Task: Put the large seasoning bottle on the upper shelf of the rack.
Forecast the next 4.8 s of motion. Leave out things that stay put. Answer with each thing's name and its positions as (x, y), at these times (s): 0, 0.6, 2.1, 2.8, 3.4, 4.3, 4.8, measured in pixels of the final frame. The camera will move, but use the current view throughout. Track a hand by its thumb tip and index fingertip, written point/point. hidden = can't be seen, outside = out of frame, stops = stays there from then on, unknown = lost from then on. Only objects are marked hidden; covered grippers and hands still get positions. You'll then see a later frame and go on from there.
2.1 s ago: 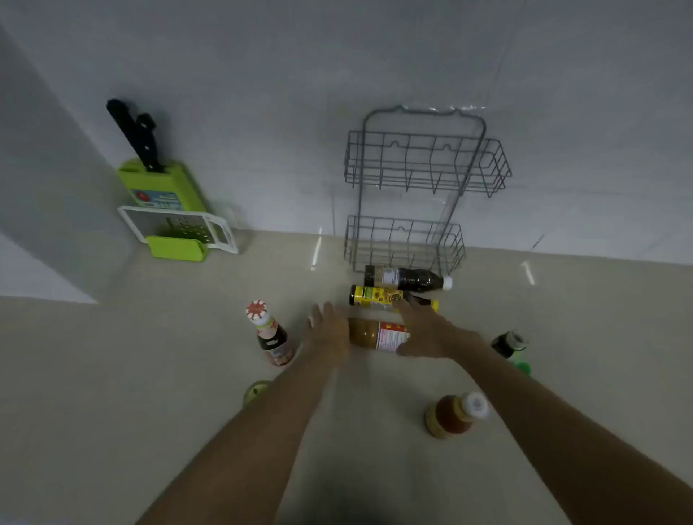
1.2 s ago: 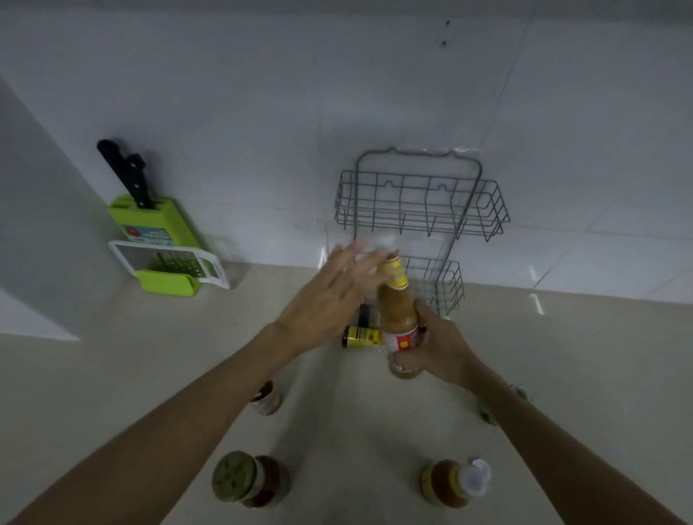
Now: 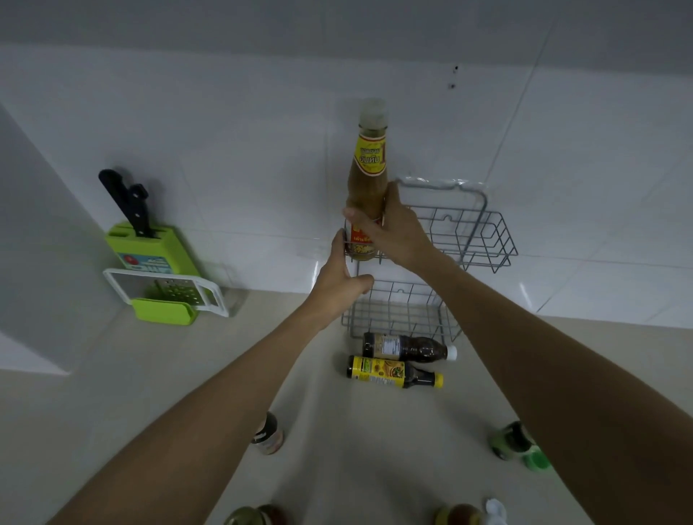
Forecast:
dark sauce bottle with white cap: (407, 347) (407, 347) (442, 332) (489, 182) (421, 209) (404, 206) (405, 205)
left hand: (374, 286)/(351, 231) (367, 305)/(342, 273) (418, 380)/(407, 344) (392, 285)/(354, 226) (381, 239)/(358, 207) (375, 240)/(354, 207) (361, 280)/(327, 243)
right hand: (343, 213)/(373, 195) (431, 296)/(428, 277) (461, 330)/(440, 303) (460, 182)/(504, 141) (413, 170)/(431, 174) (378, 191)/(407, 210) (412, 325)/(408, 316)

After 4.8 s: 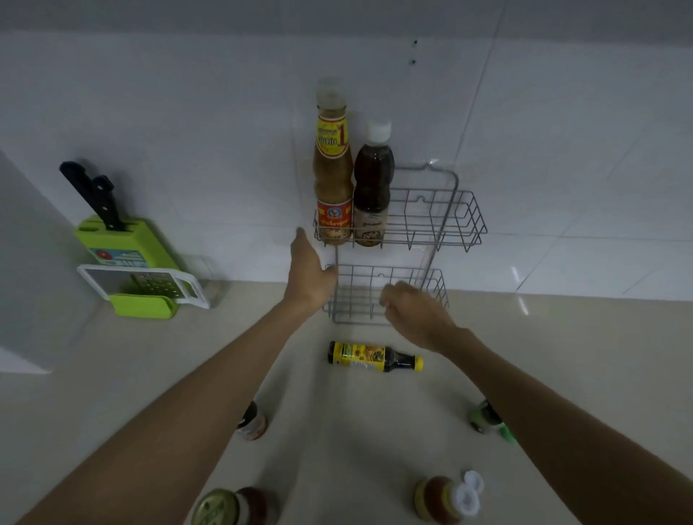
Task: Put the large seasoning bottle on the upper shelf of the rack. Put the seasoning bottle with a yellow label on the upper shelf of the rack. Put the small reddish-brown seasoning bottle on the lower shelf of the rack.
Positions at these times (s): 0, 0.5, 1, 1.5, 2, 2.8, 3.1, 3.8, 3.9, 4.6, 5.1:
dark Maggi bottle with yellow label and cap: (374, 356) (374, 358) (385, 294) (407, 231) (421, 187) (409, 192) stops
reddish-brown sauce bottle with gold cap: (238, 508) (238, 508) (238, 508) (238, 508) (238, 508) (238, 508) (238, 508) (243, 522) outside (265, 504) (339, 344)
left hand: (335, 264)/(300, 229) (349, 349)/(341, 325) (388, 337)/(373, 308) (384, 284)/(362, 235) (382, 240)/(316, 180) (255, 278)/(264, 256) (174, 393)/(180, 367) (272, 522)/outside outside (303, 466)/(287, 471) (350, 405)/(331, 352)
right hand: (388, 307)/(385, 298) (397, 372)/(396, 345) (405, 279)/(397, 249) (383, 242)/(401, 213) (417, 202)/(416, 160) (358, 275)/(349, 250) (221, 408)/(221, 395) outside/(219, 479) (203, 519)/(214, 480) (240, 407)/(263, 411) (321, 303)/(340, 302)

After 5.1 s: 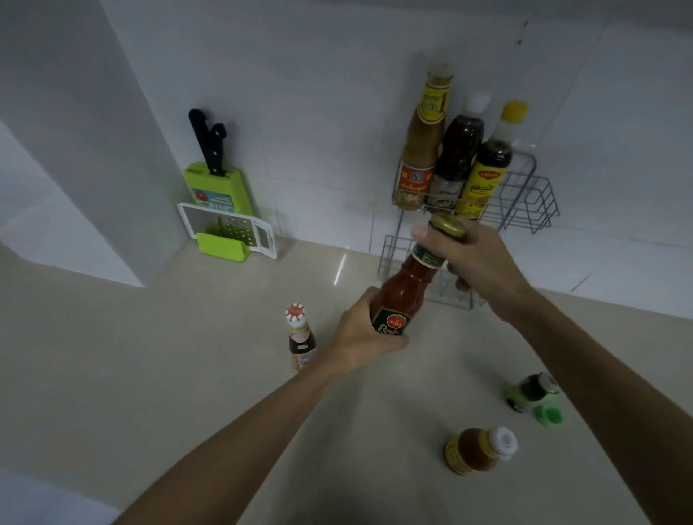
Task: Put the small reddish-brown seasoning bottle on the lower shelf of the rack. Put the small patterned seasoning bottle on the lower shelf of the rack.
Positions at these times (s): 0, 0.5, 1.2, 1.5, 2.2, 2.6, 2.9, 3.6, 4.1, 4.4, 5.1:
reddish-brown sauce bottle with gold cap: (412, 284) (435, 247) (396, 249) stops
small dark bottle with red-white patterned cap: (301, 339) (301, 339) (301, 339) (301, 339) (302, 338) (309, 340) (303, 358) (333, 366) (356, 319) (398, 267) (429, 246)
left hand: (409, 341)/(396, 296) (399, 288)/(376, 256) (397, 291)/(387, 263) (396, 281)/(371, 260) (306, 357)/(290, 316) (323, 352)/(320, 339) (319, 354)/(315, 351) (360, 363)/(359, 363) (390, 306)/(382, 285) (392, 325)/(389, 296) (402, 264)/(384, 225)
right hand: (413, 235)/(423, 243) (428, 259)/(443, 245) (391, 241)/(406, 225) (407, 246)/(415, 232) (284, 328)/(289, 297) (311, 323)/(298, 318) (308, 304)/(293, 292) (337, 311)/(368, 312) (359, 258)/(374, 271) (416, 206)/(423, 220) (423, 251)/(431, 239)

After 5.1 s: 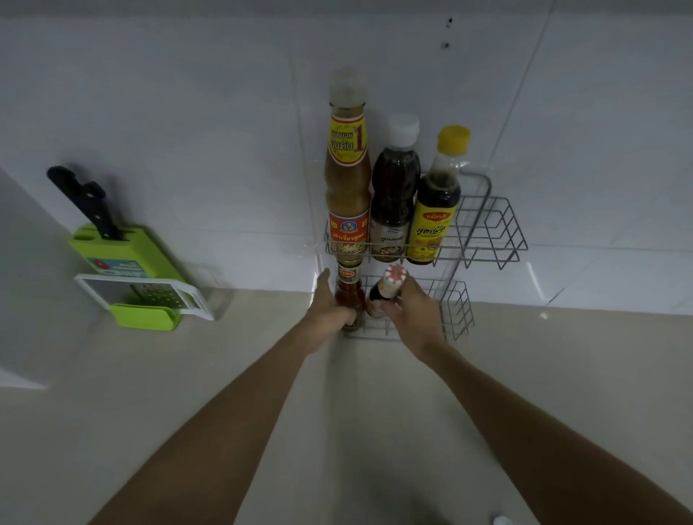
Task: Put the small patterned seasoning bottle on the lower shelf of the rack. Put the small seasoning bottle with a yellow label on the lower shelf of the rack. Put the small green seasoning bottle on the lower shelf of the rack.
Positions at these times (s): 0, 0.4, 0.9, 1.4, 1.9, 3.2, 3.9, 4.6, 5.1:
small orange sauce bottle with yellow label and white cap: outside outside outside outside outside (469, 507) (451, 312) (408, 302) (412, 304)
left hand: (355, 321)/(330, 270) (352, 328)/(349, 282) (369, 394)/(370, 351) outside outside outside/(501, 478) (376, 359)/(328, 304) (368, 326)/(352, 279) (463, 434)/(457, 383)
right hand: (377, 302)/(385, 285) (377, 308)/(384, 287) (471, 420)/(444, 390) outside (530, 500)/(529, 500) (496, 407)/(529, 435) (436, 320)/(462, 309) (397, 305)/(414, 286) (570, 473)/(536, 433)

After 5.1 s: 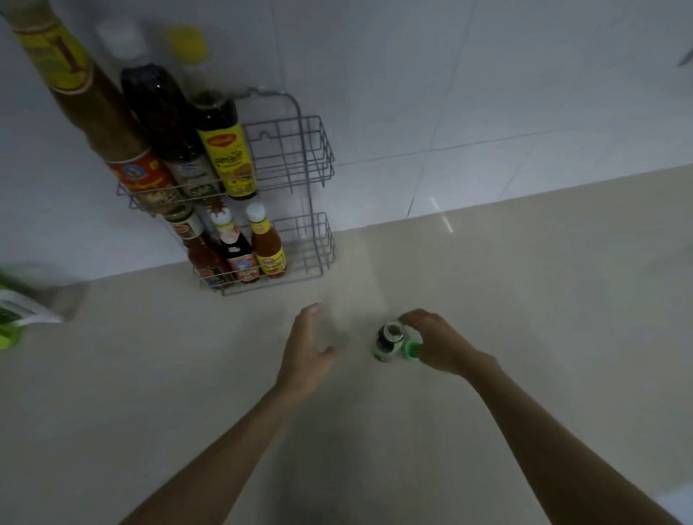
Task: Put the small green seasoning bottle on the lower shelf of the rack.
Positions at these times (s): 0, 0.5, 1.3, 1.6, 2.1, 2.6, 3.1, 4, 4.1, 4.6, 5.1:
small dark bottle with green label: (388, 341) (393, 335) (340, 328) (336, 378) (349, 326) (348, 325) (346, 315) (331, 309) (327, 302) (317, 268) (293, 244)
green bottle cap: (412, 350) (427, 292) (359, 313) (369, 343) (372, 324) (375, 309) (376, 298) (357, 293) (350, 283) (318, 246) (278, 218)
left hand: (333, 346)/(322, 304) (413, 350)/(399, 334) (362, 348)/(363, 331) (361, 385)/(370, 380) (373, 349)/(365, 331) (375, 345)/(367, 334) (360, 330)/(344, 311) (349, 328)/(323, 293) (346, 339)/(324, 288) (315, 309)/(275, 261) (288, 269)/(258, 237)
right hand: (423, 346)/(398, 325) (425, 292)/(414, 282) (341, 309)/(365, 294) (341, 305)/(366, 307) (350, 279)/(375, 297) (342, 270)/(366, 291) (352, 294)/(360, 267) (336, 274)/(358, 295) (340, 271)/(353, 278) (319, 271)/(331, 248) (289, 247)/(292, 227)

